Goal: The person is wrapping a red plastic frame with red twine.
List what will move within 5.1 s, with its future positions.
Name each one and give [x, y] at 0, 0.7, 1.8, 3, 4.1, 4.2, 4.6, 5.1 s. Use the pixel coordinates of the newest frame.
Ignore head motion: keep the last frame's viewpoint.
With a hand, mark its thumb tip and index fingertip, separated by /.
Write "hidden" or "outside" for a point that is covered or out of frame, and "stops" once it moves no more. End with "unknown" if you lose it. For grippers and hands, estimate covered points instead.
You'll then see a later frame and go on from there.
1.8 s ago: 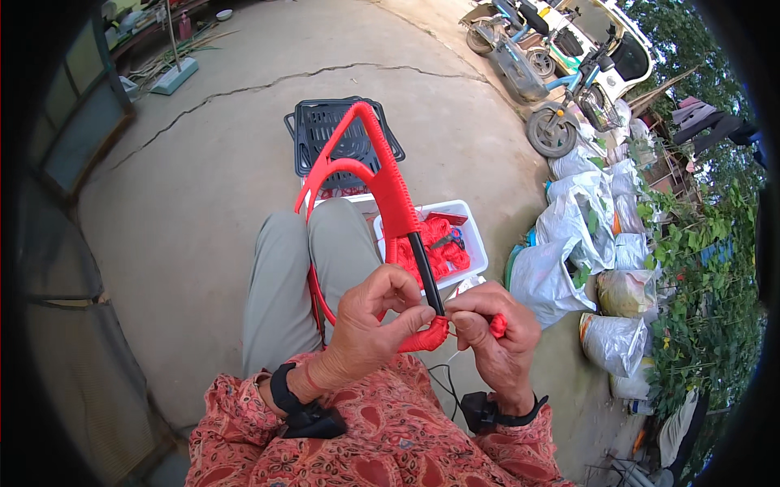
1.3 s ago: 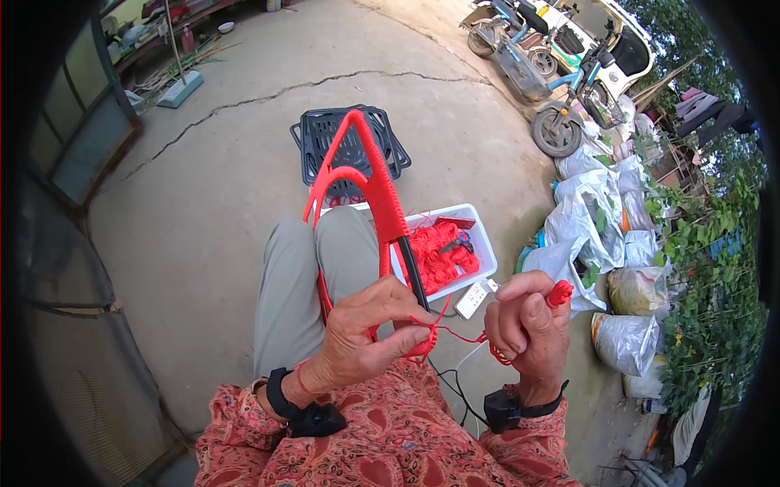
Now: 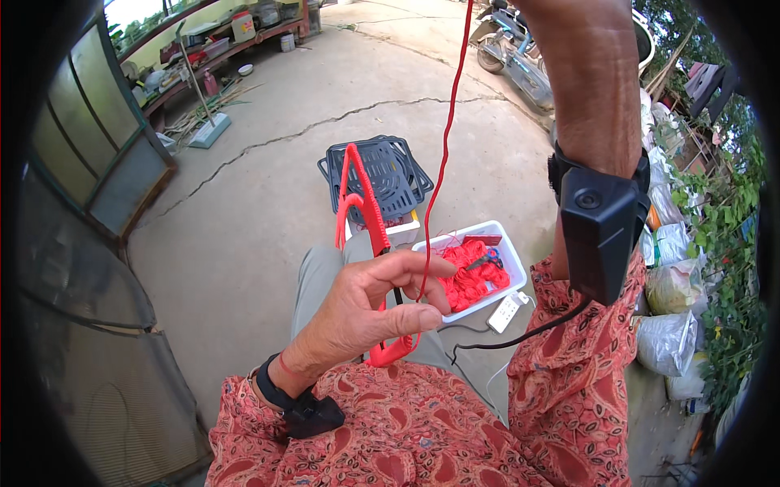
bundle of red twine: [560, 92] [519, 105] [515, 167] [505, 204] [545, 247] [533, 249] [423, 310] [404, 311]
left hand: [442, 314]/[444, 278] [321, 237]/[341, 239] [338, 201]/[378, 207] [424, 219]/[441, 228] [320, 212]/[339, 224] [331, 232]/[346, 242] [372, 302]/[380, 296] [377, 308]/[382, 300]
right hand: outside [538, 16]/[515, 18] [538, 89]/[519, 92] [523, 140]/[511, 142] [586, 181]/[560, 185] [565, 194]/[537, 203] [416, 318]/[419, 308] [387, 321]/[394, 309]

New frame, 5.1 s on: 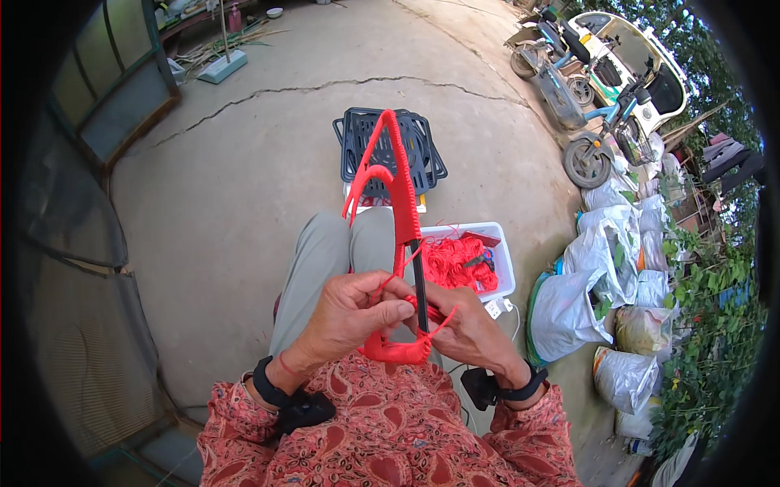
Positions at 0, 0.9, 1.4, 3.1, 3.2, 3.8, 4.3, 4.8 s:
bundle of red twine: [429, 310] [548, 299] [609, 370] [494, 335] [494, 335] [506, 342] [506, 341] [506, 349]
left hand: [407, 305]/[411, 295] [369, 299]/[383, 299] [434, 345]/[452, 330] [426, 331]/[441, 337] [426, 331]/[441, 338] [431, 329]/[444, 335] stops
right hand: [410, 318]/[417, 305] [605, 261]/[579, 282] [667, 332]/[654, 338] [463, 337]/[459, 328] [463, 336]/[460, 328] [476, 347]/[473, 341] [477, 346]/[475, 341] [482, 359]/[478, 355]

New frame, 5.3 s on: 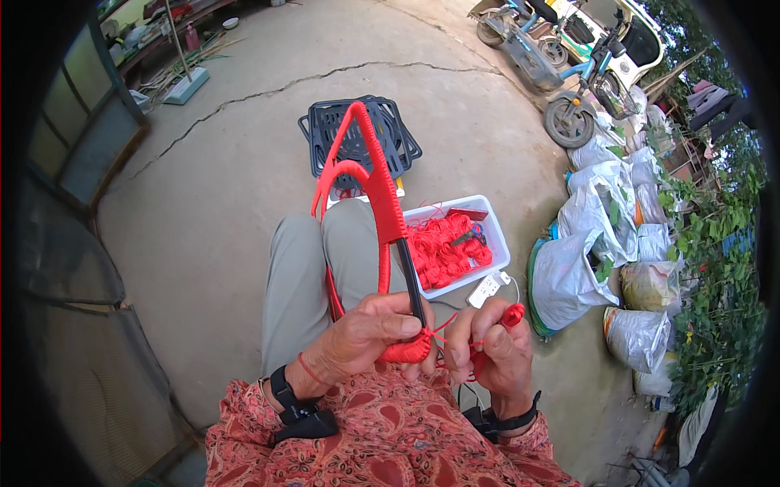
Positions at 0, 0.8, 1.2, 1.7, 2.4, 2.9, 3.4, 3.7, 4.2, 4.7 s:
bundle of red twine: [497, 331] [493, 317] [500, 330] [455, 332] [454, 320] [465, 318] [473, 321] [471, 321] [486, 346] [495, 332]
left hand: [416, 318]/[431, 325] [409, 317]/[419, 316] [390, 328]/[403, 326] [391, 334]/[397, 331] [383, 339]/[396, 330] [391, 332]/[401, 338] [394, 336]/[405, 340] [390, 335]/[404, 337] [393, 319]/[409, 342] [385, 310]/[411, 331]
right hand: [503, 331]/[482, 341] [500, 306]/[480, 323] [497, 325]/[478, 328] [437, 340]/[423, 351] [426, 323]/[409, 333] [434, 330]/[425, 333] [439, 335]/[428, 337] [438, 336]/[426, 335] [448, 365]/[445, 358] [465, 346]/[459, 345]

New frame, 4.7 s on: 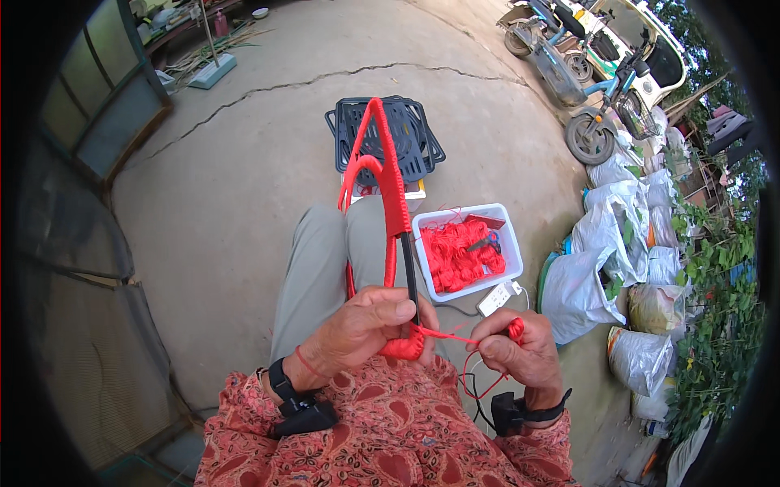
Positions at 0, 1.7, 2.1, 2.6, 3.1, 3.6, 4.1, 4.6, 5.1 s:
red plastic frame: [378, 228] [375, 226] [375, 226] [385, 227] [387, 225] [389, 227] [392, 224] [396, 225] [399, 229]
bundle of red twine: [512, 335] [419, 269] [407, 262] [399, 273] [462, 278] [499, 289] [561, 327] [496, 314] [519, 349]
left hand: [409, 304]/[431, 328] [375, 276]/[380, 266] [409, 310]/[407, 301] [412, 310]/[414, 298] [414, 322]/[429, 314] [404, 332]/[423, 326] [428, 327]/[439, 324] [436, 323]/[443, 320] [457, 316]/[462, 308]
right hand: [482, 346]/[475, 345] [422, 284]/[412, 236] [456, 267]/[463, 246] [427, 312]/[420, 286] [480, 304]/[483, 281] [544, 275]/[522, 267] [589, 290]/[577, 295] [484, 298]/[476, 282] [517, 336]/[518, 349]

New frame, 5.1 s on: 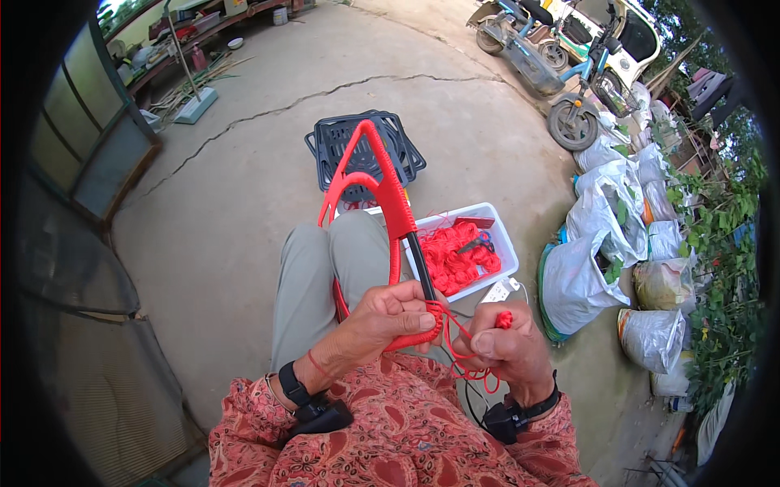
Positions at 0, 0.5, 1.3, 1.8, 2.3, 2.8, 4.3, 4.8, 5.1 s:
red plastic frame: [370, 239] [368, 244] [369, 247] [338, 245] [279, 241] [237, 269] [288, 279] [286, 284] [285, 285]
bundle of red twine: [494, 343] [503, 340] [477, 304] [390, 307] [325, 316] [288, 319] [436, 292] [401, 310] [394, 309]
left hand: [432, 316]/[439, 309] [437, 307]/[447, 306] [430, 299]/[442, 313] [353, 323]/[374, 342] [280, 390]/[318, 393] [282, 426]/[313, 424] [378, 305]/[384, 324] [364, 300]/[371, 313] [364, 300]/[370, 307]
right hand: [490, 331]/[494, 343] [511, 317]/[521, 332] [463, 267]/[449, 275] [358, 271]/[343, 285] [275, 300]/[273, 306] [247, 333]/[246, 331] [414, 282]/[420, 291] [377, 304]/[383, 318] [371, 308]/[383, 321]

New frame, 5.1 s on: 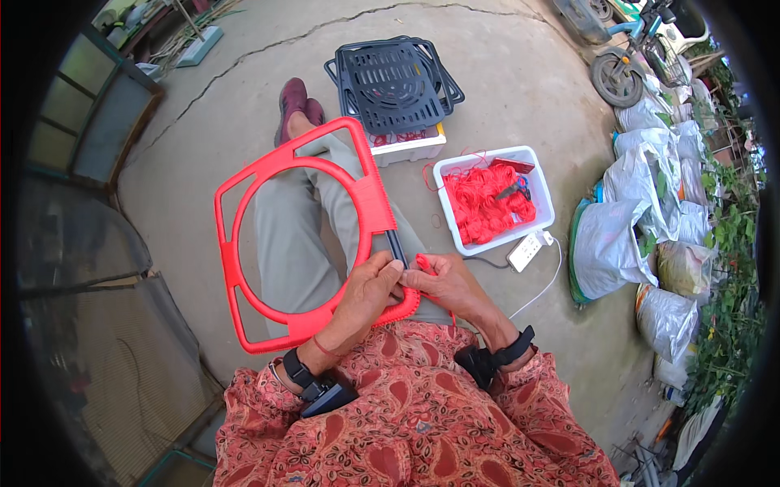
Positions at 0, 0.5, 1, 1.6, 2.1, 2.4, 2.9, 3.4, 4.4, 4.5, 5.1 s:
bundle of red twine: [430, 273] [436, 281] [440, 291] [456, 295] [459, 298] [459, 304] [470, 272] [409, 246] hidden hidden hidden
left hand: [396, 260]/[402, 267] [379, 215]/[385, 229] [380, 214]/[384, 230] [369, 230]/[372, 232] [391, 288]/[394, 285] [404, 299]/[398, 307] [404, 298]/[400, 311] [399, 290]/[400, 304] [385, 262]/[385, 261] [385, 261]/[386, 261] [377, 258]/[379, 263]
right hand: [403, 271]/[416, 285] [409, 268]/[407, 283] [414, 276]/[407, 292] [431, 282]/[420, 288] [438, 296]/[443, 309] [439, 310]/[450, 319] [451, 265]/[457, 270] [398, 252]/[407, 238] [399, 259]/[397, 256] [399, 259]/[397, 257] [386, 257]/[376, 253]

